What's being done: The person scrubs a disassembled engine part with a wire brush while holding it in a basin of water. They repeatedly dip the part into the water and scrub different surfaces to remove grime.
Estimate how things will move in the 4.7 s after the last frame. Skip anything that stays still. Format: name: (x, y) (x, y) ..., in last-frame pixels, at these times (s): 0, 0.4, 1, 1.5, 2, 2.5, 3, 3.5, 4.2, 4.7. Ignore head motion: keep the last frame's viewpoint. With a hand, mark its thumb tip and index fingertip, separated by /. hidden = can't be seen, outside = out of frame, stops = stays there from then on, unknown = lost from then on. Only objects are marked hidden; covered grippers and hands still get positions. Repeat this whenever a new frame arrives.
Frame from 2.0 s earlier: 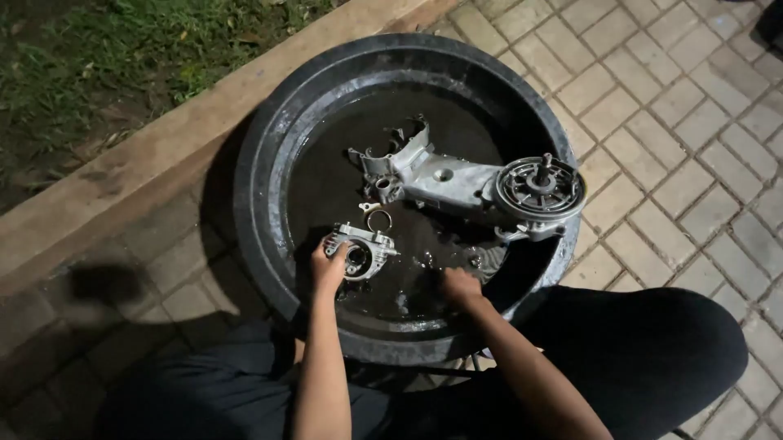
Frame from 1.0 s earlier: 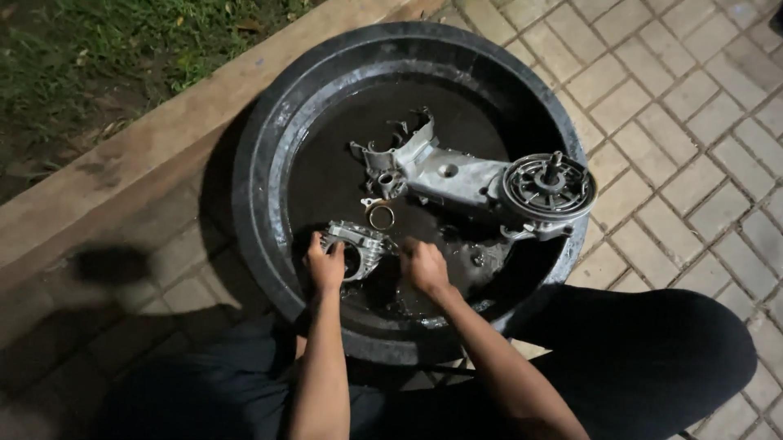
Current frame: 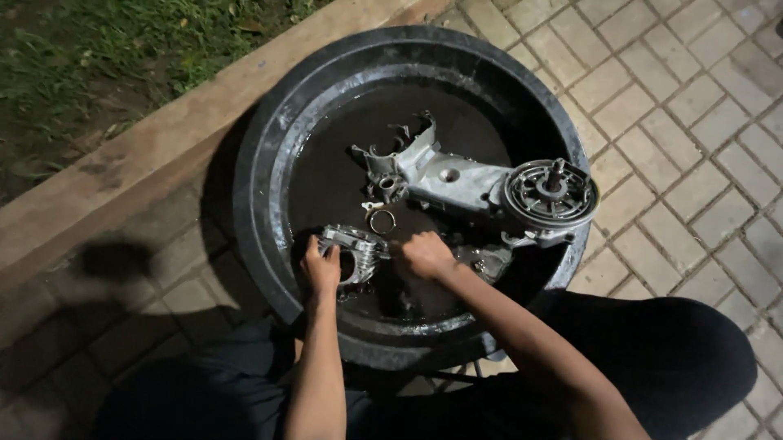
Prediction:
small wire brush: (388, 248) (395, 250) (389, 258) (389, 260) (428, 274) (390, 284) (378, 284) (379, 269) (374, 268) (396, 265)
left hand: (333, 246)/(323, 240) (334, 245)/(324, 237) (333, 244)/(322, 238) (334, 244)/(317, 234) (338, 248)/(328, 224) (330, 245)/(326, 223) (321, 239)/(316, 223) stops
right hand: (415, 259)/(415, 257) (421, 264)/(423, 264) (390, 274)/(391, 270) (390, 271)/(390, 269) (420, 282)/(427, 285) (396, 289)/(395, 284) (384, 288)/(381, 284) (381, 279)/(379, 274) (373, 274)/(375, 270) (399, 277)/(400, 280)

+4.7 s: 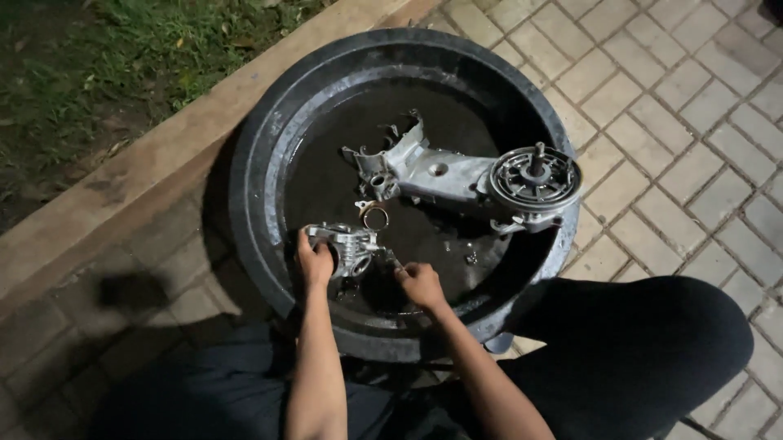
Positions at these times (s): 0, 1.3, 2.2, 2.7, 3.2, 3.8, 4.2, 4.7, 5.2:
small finned metal cylinder head: (346, 249) (358, 251) (359, 246) stops
small wire brush: (393, 259) (385, 262) (387, 260) (403, 272) (417, 261) (410, 256) (390, 258) (392, 261) (388, 254)
left hand: (319, 241)/(309, 222) (328, 246)/(319, 232) stops
right hand: (397, 270)/(398, 274) (385, 269)/(385, 268) (389, 261)/(389, 264) (407, 273)/(408, 271) (427, 248)/(424, 255) (407, 272)/(409, 278) (387, 268)/(387, 269) (396, 270)/(389, 269) (389, 262)/(387, 264)

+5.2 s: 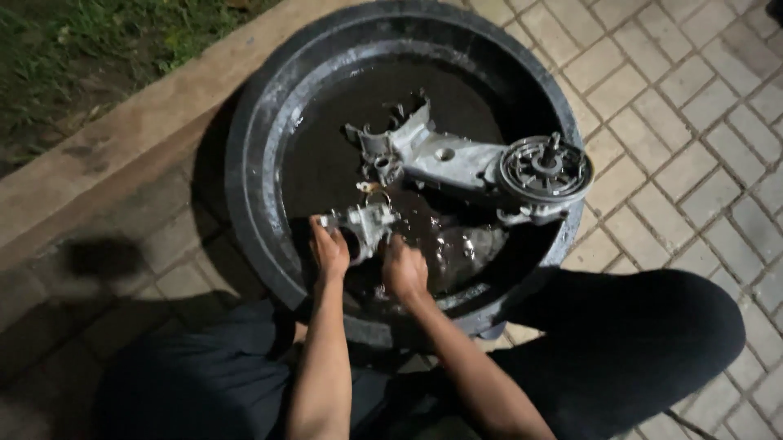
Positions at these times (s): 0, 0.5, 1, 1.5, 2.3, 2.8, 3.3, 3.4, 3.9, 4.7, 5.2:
small wire brush: (390, 241) (392, 238) (392, 251) (392, 246) (445, 236) (415, 235) (396, 251) (394, 258) (389, 251) (384, 250) (394, 251)
right hand: (392, 249)/(389, 250) (398, 251)/(393, 246) (393, 254)/(391, 253) (394, 251)/(392, 251) (441, 239)/(443, 248) (414, 244)/(416, 259) (391, 265)/(389, 263) (394, 263)/(391, 261) (397, 255)/(396, 253) stops

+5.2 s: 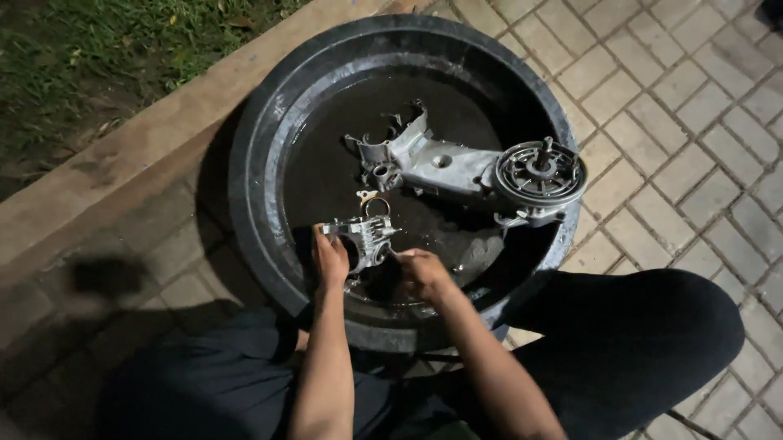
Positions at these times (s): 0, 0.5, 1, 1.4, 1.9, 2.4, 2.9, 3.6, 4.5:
small wire brush: (394, 253) (389, 262) (390, 251) (390, 253) (390, 256) (397, 263) (435, 245) (405, 258) (392, 267)
right hand: (396, 258)/(396, 259) (398, 260)/(393, 266) (392, 256)/(393, 259) (390, 264)/(390, 265) (393, 262)/(393, 266) (407, 268)/(405, 268) (434, 250)/(439, 259) (406, 267)/(411, 278) (396, 261)/(394, 264)

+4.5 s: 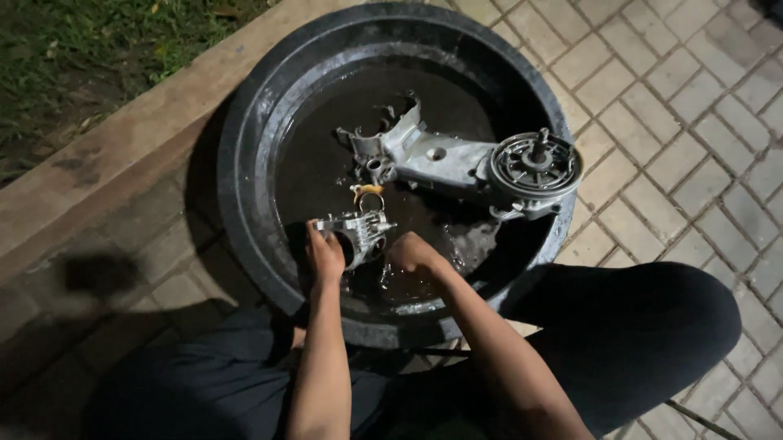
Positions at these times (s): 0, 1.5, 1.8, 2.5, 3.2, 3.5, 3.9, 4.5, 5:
small finned metal cylinder head: (357, 236) (359, 237) (356, 238) (356, 235) (353, 235) (349, 228) (344, 224) (363, 222) (388, 217)
small wire brush: (388, 263) (445, 221) (412, 240) (383, 251) (381, 253) (377, 247) (402, 220) (417, 200) (442, 200)
left hand: (328, 233)/(317, 219) (327, 229)/(318, 215) (326, 230)/(316, 217) (327, 229)/(318, 215) (324, 227)/(311, 213) (318, 229)/(311, 216) (318, 221)/(314, 216) (371, 232)/(361, 227) (379, 247)/(358, 246)
right hand: (392, 256)/(390, 259) (438, 230)/(443, 243) (395, 230)/(398, 243) (380, 260)/(378, 260) (384, 256)/(380, 255) (375, 254)/(376, 252) (389, 233)/(395, 245) (369, 245)/(397, 222) (404, 231)/(410, 205)

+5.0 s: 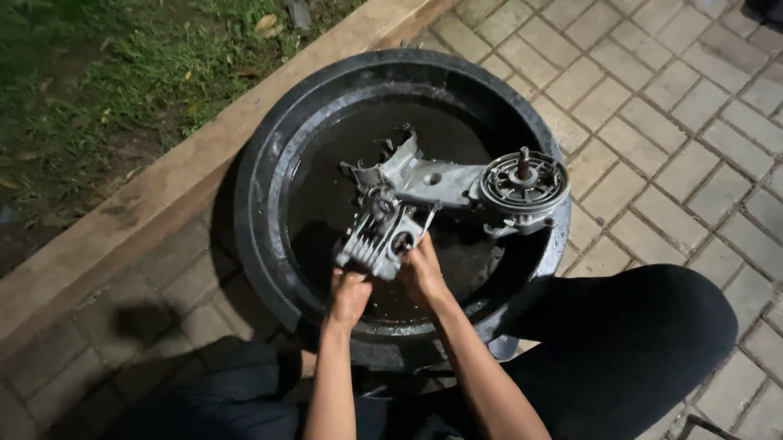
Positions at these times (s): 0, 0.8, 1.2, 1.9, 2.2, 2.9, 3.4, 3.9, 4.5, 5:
small finned metal cylinder head: (380, 240) (370, 266) (370, 274) (378, 276) (375, 273) (366, 282) (346, 264) (346, 250) (349, 248) (355, 250)
small wire brush: (429, 220) (416, 236) (415, 237) (414, 234) (407, 230) (418, 234) (424, 237) (409, 255) (380, 279) (387, 284)
left hand: (373, 268)/(354, 268) (345, 268)/(346, 251) (349, 267)/(353, 261) (370, 289)/(366, 278) (366, 292)/(353, 277) (349, 274)/(364, 274) (335, 276)/(338, 254) (354, 272)/(343, 254) (370, 273)/(328, 253) (370, 272)/(321, 257)
right hand: (394, 251)/(400, 227) (386, 285)/(409, 261) (381, 290)/(412, 261) (394, 292)/(406, 258) (389, 300)/(400, 261) (400, 313)/(379, 261) (427, 246)/(434, 258) (423, 270)/(417, 267) (392, 304)/(380, 284) (403, 311)/(387, 292)

